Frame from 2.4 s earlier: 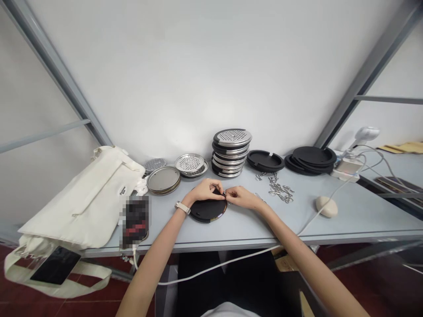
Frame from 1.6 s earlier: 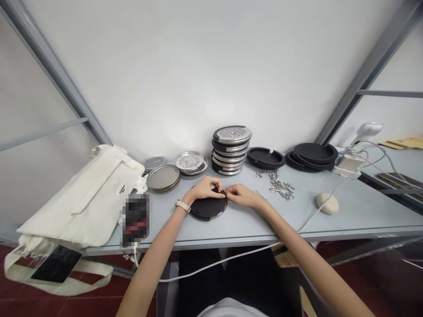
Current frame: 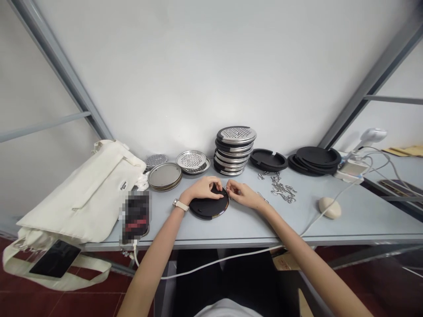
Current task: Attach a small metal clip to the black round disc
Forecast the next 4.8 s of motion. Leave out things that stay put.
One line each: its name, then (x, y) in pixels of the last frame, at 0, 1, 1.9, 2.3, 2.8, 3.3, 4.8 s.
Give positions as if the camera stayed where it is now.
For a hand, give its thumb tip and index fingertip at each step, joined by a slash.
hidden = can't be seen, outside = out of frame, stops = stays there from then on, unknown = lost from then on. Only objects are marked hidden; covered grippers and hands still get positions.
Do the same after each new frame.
right hand: (227, 192)/(230, 194) (228, 194)/(225, 191) (230, 202)/(226, 193) (231, 203)/(224, 193) (230, 203)/(225, 193) (230, 202)/(227, 194) (225, 190)/(225, 190)

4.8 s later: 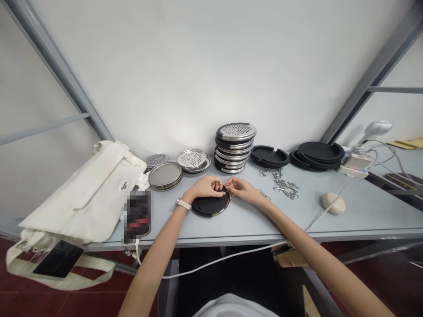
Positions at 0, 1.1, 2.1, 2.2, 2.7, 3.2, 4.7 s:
right hand: (226, 188)/(226, 188) (226, 184)/(228, 185) (226, 188)/(227, 190) (226, 188)/(228, 190) (227, 190)/(227, 189) (227, 190)/(228, 191) (227, 190)/(234, 196)

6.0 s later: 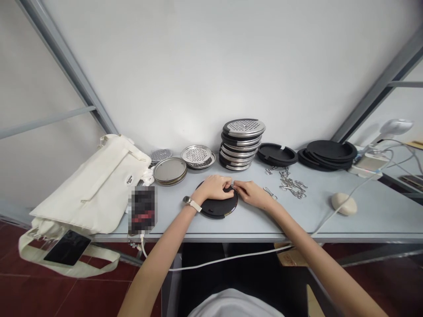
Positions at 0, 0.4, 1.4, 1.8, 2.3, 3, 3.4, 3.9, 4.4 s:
left hand: (232, 192)/(226, 190) (232, 192)/(231, 186) (233, 192)/(231, 188) (232, 192)/(235, 186) (233, 192)/(234, 187) stops

